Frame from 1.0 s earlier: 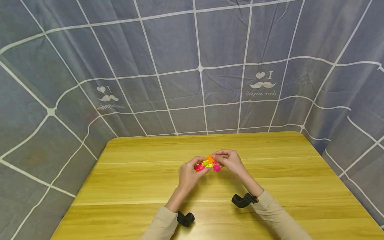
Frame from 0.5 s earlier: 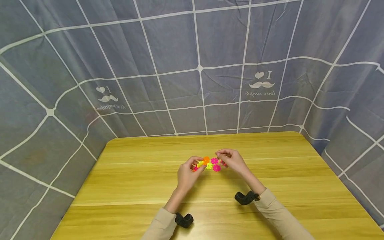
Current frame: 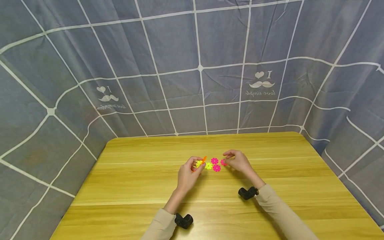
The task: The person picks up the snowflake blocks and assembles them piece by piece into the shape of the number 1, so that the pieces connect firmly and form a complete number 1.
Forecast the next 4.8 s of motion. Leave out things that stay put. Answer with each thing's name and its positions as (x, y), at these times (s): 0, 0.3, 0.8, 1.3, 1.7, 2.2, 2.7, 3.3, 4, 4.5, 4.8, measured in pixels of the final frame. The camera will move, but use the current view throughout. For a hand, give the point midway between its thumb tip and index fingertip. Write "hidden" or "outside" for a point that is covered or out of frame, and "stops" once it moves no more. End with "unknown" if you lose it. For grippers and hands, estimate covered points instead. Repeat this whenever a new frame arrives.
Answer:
light pink snowflake block: (223, 163) (224, 162) (224, 163) (225, 162) (225, 163) (221, 157) (215, 153) stops
right hand: (222, 159) (223, 160) (223, 163) (224, 161) (223, 160) (220, 155) (216, 151) stops

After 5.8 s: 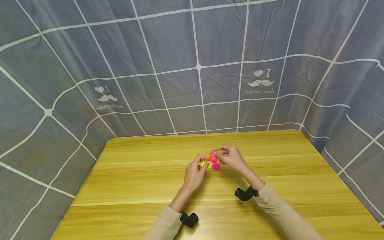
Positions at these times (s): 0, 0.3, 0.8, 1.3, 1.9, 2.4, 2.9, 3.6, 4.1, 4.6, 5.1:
magenta snowflake block: (216, 167) (216, 167) (216, 167) (216, 167) (216, 166) (216, 169) (215, 155) (212, 151) stops
right hand: (211, 153) (212, 152) (211, 154) (214, 158) (213, 166) (216, 168) (214, 155) (210, 148) stops

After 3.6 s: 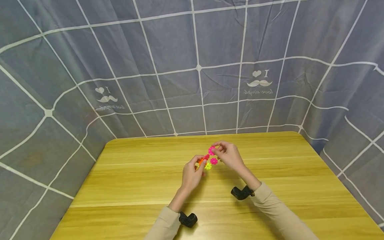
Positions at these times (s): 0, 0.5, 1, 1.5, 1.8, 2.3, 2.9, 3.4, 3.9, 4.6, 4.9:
light pink snowflake block: (206, 157) (208, 156) (209, 156) (209, 157) (210, 159) (208, 157) (204, 158) (201, 157) (198, 157) stops
magenta snowflake block: (212, 151) (212, 150) (213, 151) (214, 151) (214, 154) (213, 153) (208, 152) (205, 151) (202, 151) stops
right hand: (210, 148) (210, 149) (211, 149) (212, 150) (213, 152) (211, 151) (212, 149) (215, 156) (213, 160) stops

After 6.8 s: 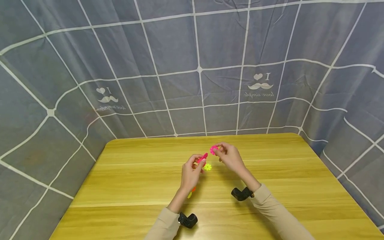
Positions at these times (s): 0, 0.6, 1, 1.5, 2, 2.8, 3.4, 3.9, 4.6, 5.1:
magenta snowflake block: (205, 156) (207, 157) (207, 156) (208, 157) (208, 158) (205, 161) (203, 160) (199, 158) stops
magenta snowflake block: (214, 150) (213, 149) (211, 150) (211, 151) (213, 152) (209, 156) (206, 155) (204, 152) stops
right hand: (212, 149) (210, 147) (209, 149) (209, 150) (210, 151) (209, 152) (211, 150) (211, 159) (206, 165) (206, 167)

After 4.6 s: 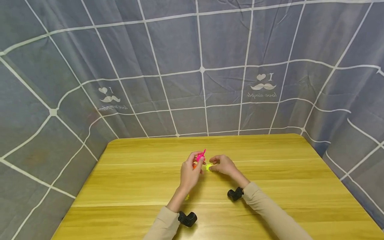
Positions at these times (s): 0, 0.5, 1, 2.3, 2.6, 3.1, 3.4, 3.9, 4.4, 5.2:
multicolored snowflake block chain: (194, 167) (195, 166) (195, 167) (195, 185) (195, 186) (199, 169) (199, 170) (201, 169) (205, 175) (215, 172)
magenta snowflake block: (199, 157) (200, 158) (200, 158) (204, 163) (205, 163) (205, 162) (205, 162) (207, 163) (211, 161) (219, 158)
magenta snowflake block: (203, 153) (204, 153) (204, 153) (206, 155) (207, 156) (207, 156) (207, 156) (209, 158) (214, 155) (221, 153)
yellow snowflake block: (209, 167) (209, 166) (211, 166) (215, 149) (213, 149) (213, 150) (213, 150) (214, 152) (218, 150) (223, 148)
left hand: (202, 156) (203, 156) (203, 156) (204, 158) (206, 158) (206, 159) (206, 159) (208, 160) (210, 158) (210, 180)
right hand: (207, 166) (208, 167) (209, 163) (212, 146) (211, 147) (210, 148) (210, 148) (211, 150) (215, 148) (220, 145)

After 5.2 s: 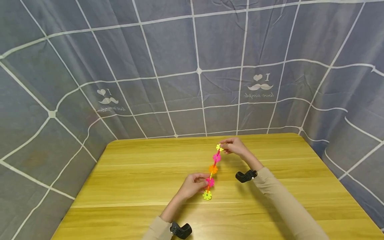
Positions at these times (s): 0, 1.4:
magenta snowflake block: (217, 158) (210, 163)
magenta snowflake block: (218, 153) (210, 159)
yellow snowflake block: (220, 148) (211, 155)
right hand: (218, 145) (209, 152)

